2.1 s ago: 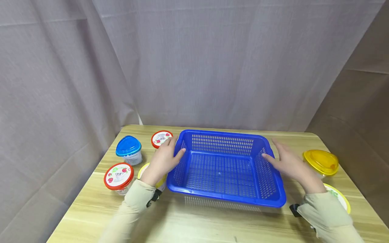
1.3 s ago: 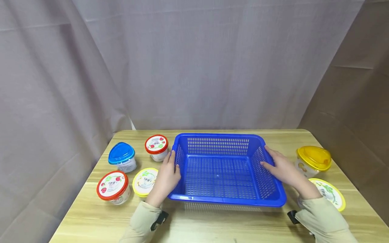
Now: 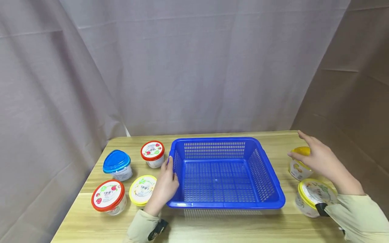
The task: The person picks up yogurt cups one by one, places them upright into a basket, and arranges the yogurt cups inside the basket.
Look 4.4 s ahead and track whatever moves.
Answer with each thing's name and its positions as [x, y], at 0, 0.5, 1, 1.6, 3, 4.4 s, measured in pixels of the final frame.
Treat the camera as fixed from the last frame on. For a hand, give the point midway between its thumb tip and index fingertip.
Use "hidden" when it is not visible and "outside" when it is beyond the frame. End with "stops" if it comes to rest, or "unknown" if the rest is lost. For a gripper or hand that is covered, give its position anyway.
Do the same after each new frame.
yogurt cup with triangular yellow lid: [301, 163] [301, 163] [304, 161] [304, 162] [316, 138] [236, 109]
right hand: [298, 141] [314, 152] [317, 154] [318, 155] [331, 132] [246, 101]

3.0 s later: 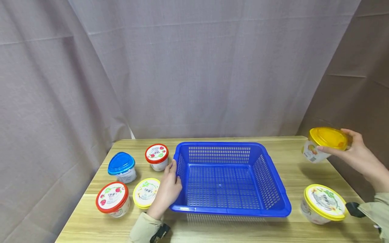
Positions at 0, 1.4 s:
yogurt cup with triangular yellow lid: [324, 144] [241, 112]
right hand: [340, 138] [252, 105]

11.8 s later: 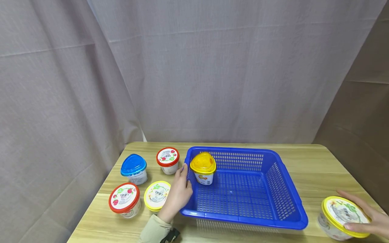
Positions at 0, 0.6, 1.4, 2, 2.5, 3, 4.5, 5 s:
yogurt cup with round yellow-rimmed lid: [343, 219] [340, 215] [334, 202] [335, 202] [337, 194] [336, 174] [263, 155] [249, 162]
right hand: [344, 201] [343, 200] [344, 190] [341, 191] [343, 183] [343, 166] [268, 147] [252, 154]

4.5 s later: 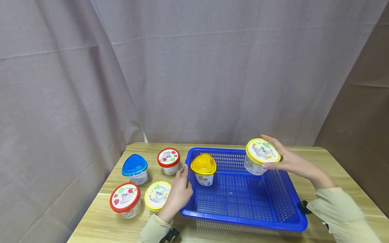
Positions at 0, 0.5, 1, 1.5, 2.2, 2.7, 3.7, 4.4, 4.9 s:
yogurt cup with round yellow-rimmed lid: [261, 156] [247, 162] [237, 168] [224, 178] [217, 189] [212, 194] [205, 195] [204, 195] [207, 194]
right hand: [268, 149] [252, 156] [241, 162] [229, 172] [221, 185] [217, 190] [210, 191] [209, 190] [213, 188]

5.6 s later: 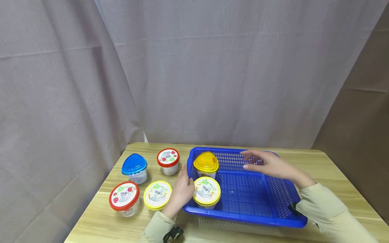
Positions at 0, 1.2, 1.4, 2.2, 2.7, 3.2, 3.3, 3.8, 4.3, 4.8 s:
left hand: [195, 170] [195, 170] [195, 170] [195, 170] [191, 158] [169, 148] [164, 147] [138, 146] [137, 150] [140, 156]
right hand: [249, 160] [283, 166] stops

